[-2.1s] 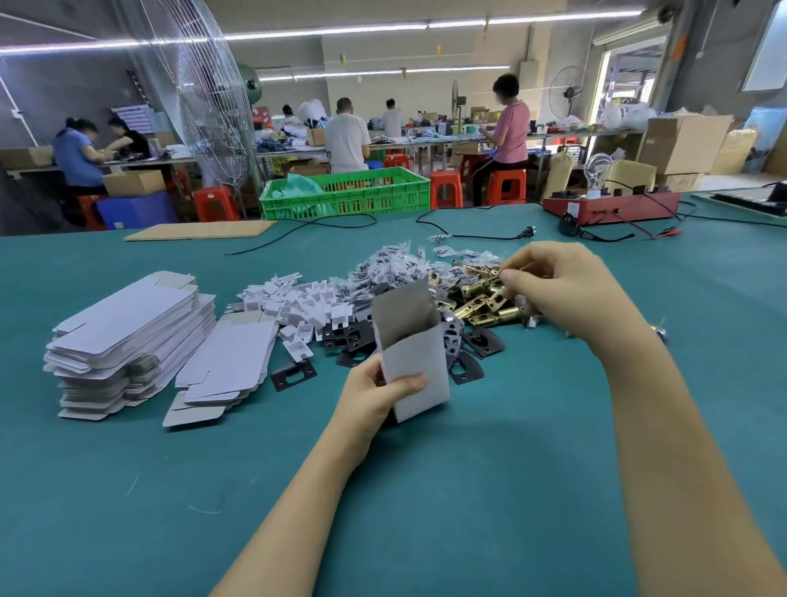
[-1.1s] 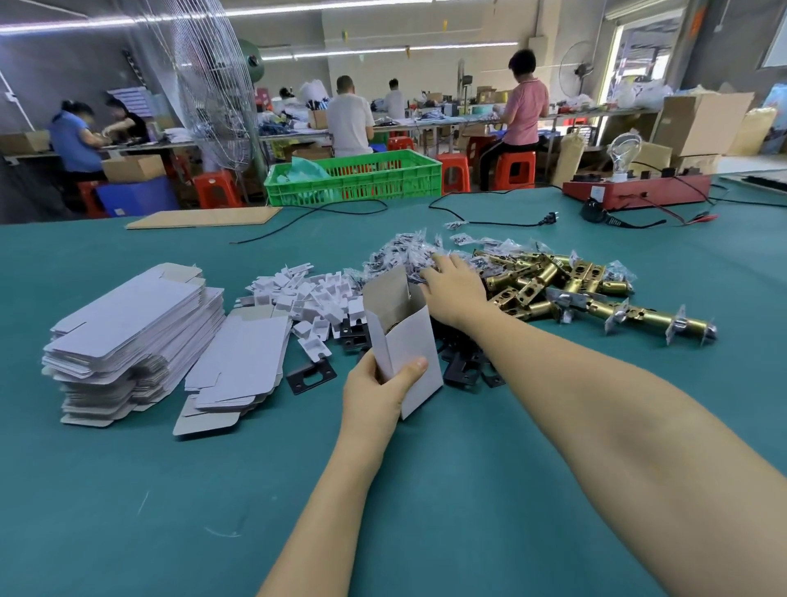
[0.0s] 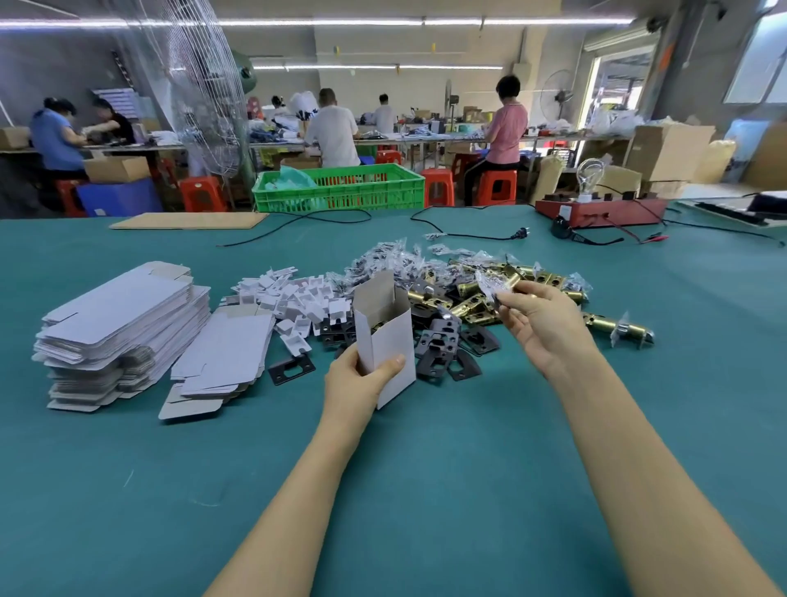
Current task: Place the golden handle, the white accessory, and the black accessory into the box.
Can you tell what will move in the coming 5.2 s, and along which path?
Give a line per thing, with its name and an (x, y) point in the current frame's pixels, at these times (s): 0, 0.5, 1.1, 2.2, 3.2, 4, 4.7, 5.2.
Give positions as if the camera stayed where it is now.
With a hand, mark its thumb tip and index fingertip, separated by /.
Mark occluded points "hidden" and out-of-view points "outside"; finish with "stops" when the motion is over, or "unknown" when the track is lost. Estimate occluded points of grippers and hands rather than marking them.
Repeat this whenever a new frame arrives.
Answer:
white cardboard box: (387, 348) (436, 370) (436, 370) (430, 372) (427, 374) (428, 376) (428, 372) (434, 376)
small clear bag of parts: (492, 287) (454, 299) (427, 325) hidden hidden hidden hidden hidden
left hand: (403, 354)/(393, 341) (446, 386)/(441, 363) (455, 388)/(446, 361) (449, 385)/(443, 364) (445, 383)/(438, 362) (444, 386)/(438, 357) (444, 386)/(438, 359) (452, 383)/(443, 343)
right hand: (497, 297)/(511, 283) (464, 287)/(468, 281) (439, 310)/(437, 307) (417, 327)/(424, 337) (408, 322)/(418, 319) (408, 328)/(427, 341) (428, 304)/(425, 311) (473, 324)/(456, 304)

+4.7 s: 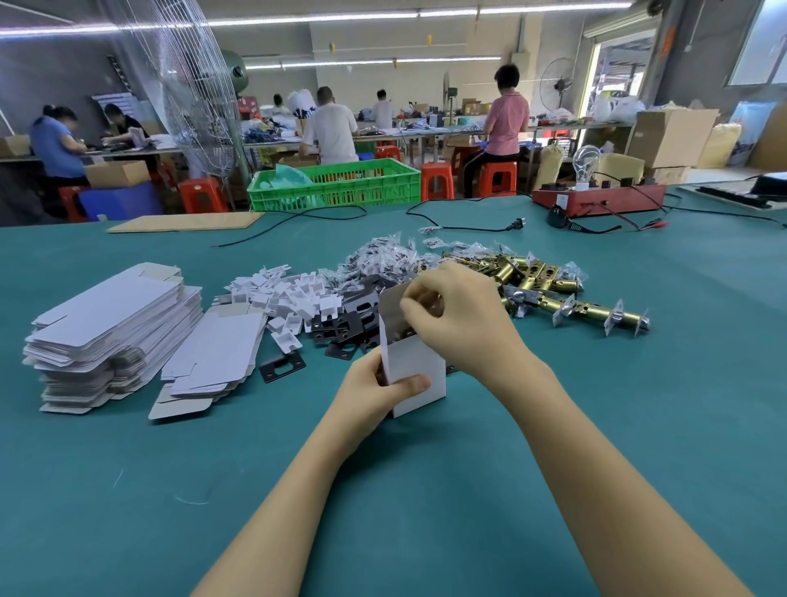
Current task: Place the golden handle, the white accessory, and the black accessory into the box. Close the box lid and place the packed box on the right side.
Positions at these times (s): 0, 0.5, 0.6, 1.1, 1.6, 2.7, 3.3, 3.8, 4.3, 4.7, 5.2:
white cardboard box: (413, 367) (419, 371) (422, 375) (424, 376) stops
left hand: (429, 380)/(424, 353) (435, 376)/(429, 337) (433, 348)/(433, 331) (393, 326)/(440, 321) (405, 334)/(423, 312) (407, 339)/(423, 333) (427, 349)/(422, 329) (414, 334)/(416, 326) (408, 334)/(409, 317) (407, 338)/(416, 330) (409, 337)/(417, 333)
right hand: (409, 298)/(407, 304) (457, 316)/(439, 297) (452, 319)/(426, 310) (451, 320)/(407, 322) (450, 319)/(408, 322) (453, 330)/(433, 330) (453, 339)/(433, 326) (449, 331)/(437, 313) (449, 332)/(438, 321) (450, 332)/(441, 324) (447, 334)/(433, 316)

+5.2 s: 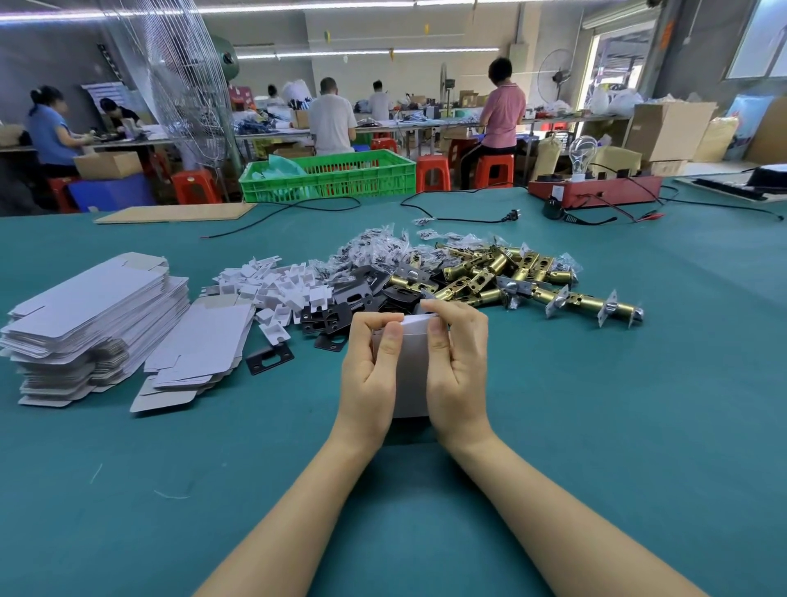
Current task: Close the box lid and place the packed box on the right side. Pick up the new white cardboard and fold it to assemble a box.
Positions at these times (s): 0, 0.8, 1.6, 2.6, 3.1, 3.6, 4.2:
white cardboard box: (412, 368) (409, 362) (426, 361) (588, 352) (583, 344) (598, 346) (598, 346)
left hand: (395, 326)/(403, 322) (391, 328)/(399, 316) (394, 350)/(409, 347) (398, 349)/(418, 360) (404, 353)/(422, 365) (406, 354)/(422, 367) (247, 355)/(205, 340)
right hand: (434, 323)/(420, 305) (420, 326)/(418, 318) (395, 371)/(435, 313) (546, 356)/(612, 311) (539, 341)/(583, 322) (477, 330)/(491, 324) (474, 346)/(475, 359)

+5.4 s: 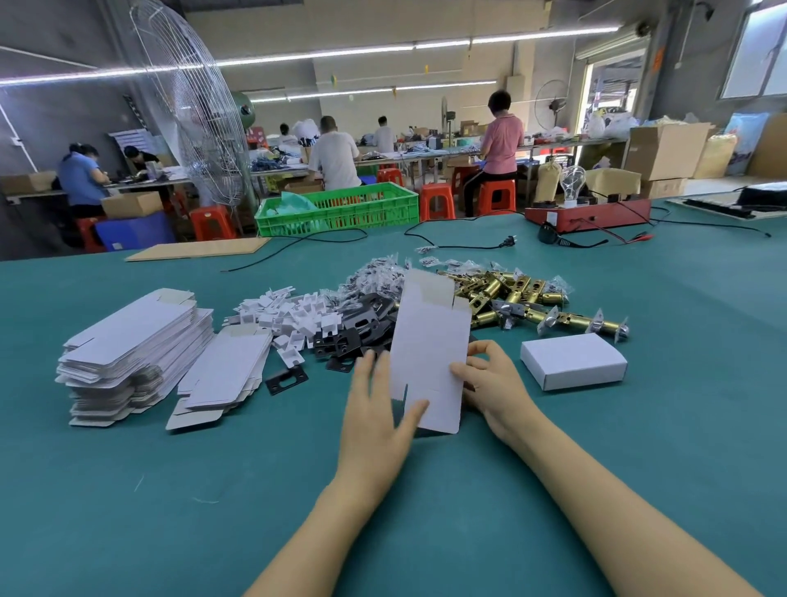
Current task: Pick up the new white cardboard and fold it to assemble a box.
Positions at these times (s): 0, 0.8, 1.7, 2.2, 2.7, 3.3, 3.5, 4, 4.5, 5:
white folding cardboard box: (429, 351) (419, 349) (407, 350) (408, 358) (403, 356) (380, 345) (402, 347) (428, 364) (426, 375) (420, 385)
left hand: (419, 392)/(384, 346) (383, 368)/(394, 381) (392, 364)/(358, 333) (427, 405)/(359, 343) (421, 384)/(370, 358) (408, 371)/(353, 355) (413, 369)/(370, 339) (411, 373)/(400, 335) (421, 372)/(397, 322) (404, 361)/(402, 323)
right hand: (451, 365)/(462, 355) (455, 304)/(455, 280) (425, 326)/(457, 326) (406, 351)/(436, 349) (390, 348)/(422, 352) (372, 354)/(392, 334) (398, 333)/(397, 316) (462, 327)/(440, 340) (458, 339)/(449, 336) (451, 355)/(441, 343)

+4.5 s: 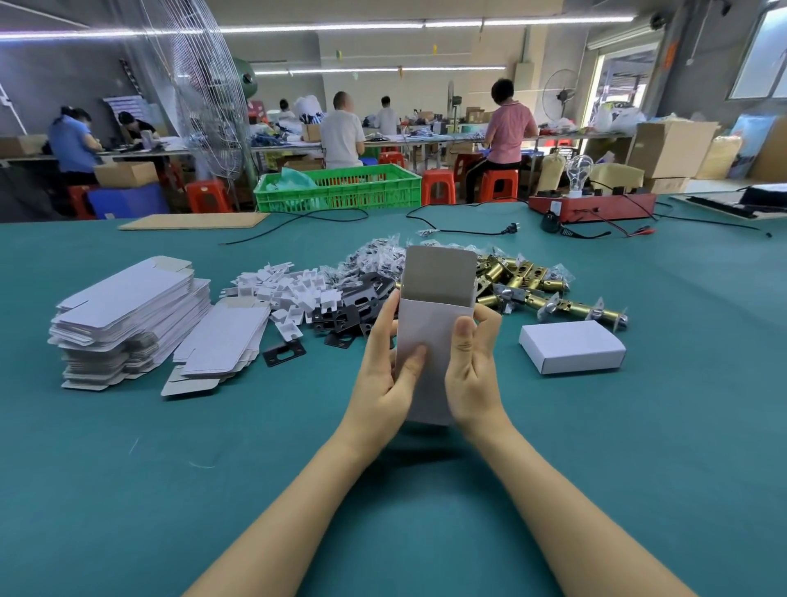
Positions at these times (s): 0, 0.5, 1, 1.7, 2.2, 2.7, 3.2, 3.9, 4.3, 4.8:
white folding cardboard box: (432, 346) (424, 354) (426, 357) (431, 363) (431, 363) (430, 366) (425, 367) (415, 376) stops
left hand: (422, 347)/(401, 295) (407, 335)/(407, 295) (408, 333)/(412, 307) (413, 337)/(418, 306) (409, 335)/(414, 306) (410, 338)/(411, 303) (398, 324)/(388, 299) (390, 308)/(400, 297) (391, 316)/(404, 305) (394, 317)/(406, 314)
right hand: (464, 313)/(452, 312) (456, 329)/(445, 319) (458, 317)/(461, 289) (472, 305)/(464, 306) (459, 296)/(457, 280) (452, 299)/(448, 302) (450, 304)/(441, 298) (439, 306)/(438, 294) (438, 308)/(436, 301) (445, 309)/(441, 308)

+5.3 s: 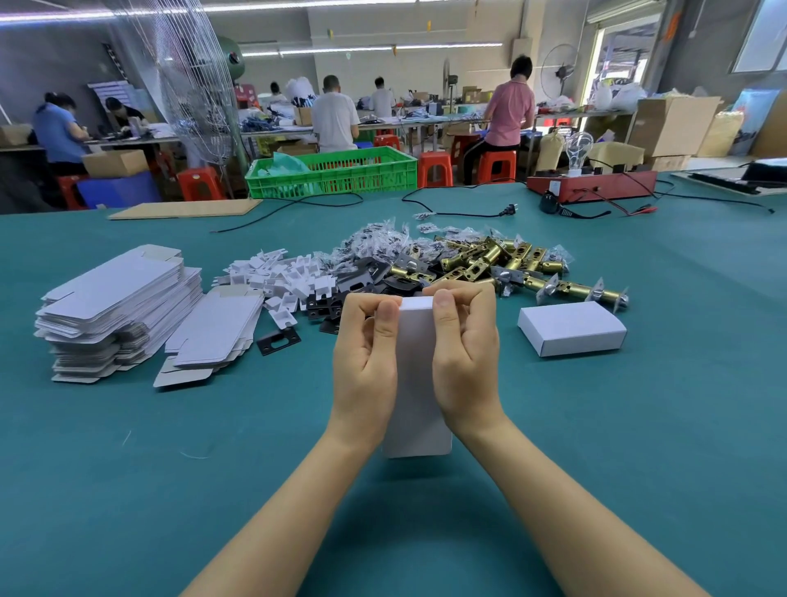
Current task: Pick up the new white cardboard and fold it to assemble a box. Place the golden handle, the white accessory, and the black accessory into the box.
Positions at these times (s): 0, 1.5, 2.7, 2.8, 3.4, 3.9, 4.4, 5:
white folding cardboard box: (416, 363) (408, 315) (403, 336) (401, 337) (396, 344) (390, 337) (346, 323) (370, 332)
left hand: (388, 300)/(399, 311) (419, 343)/(404, 303) (402, 344)/(386, 326) (403, 344)/(388, 323) (412, 353)/(398, 324) (403, 347)/(389, 323) (360, 327)/(346, 321) (385, 337)/(372, 328)
right hand: (442, 293)/(437, 296) (432, 346)/(414, 326) (418, 326)/(418, 312) (415, 330)/(415, 315) (421, 325)/(405, 311) (430, 318)/(412, 310) (496, 335)/(487, 329) (432, 346)/(424, 337)

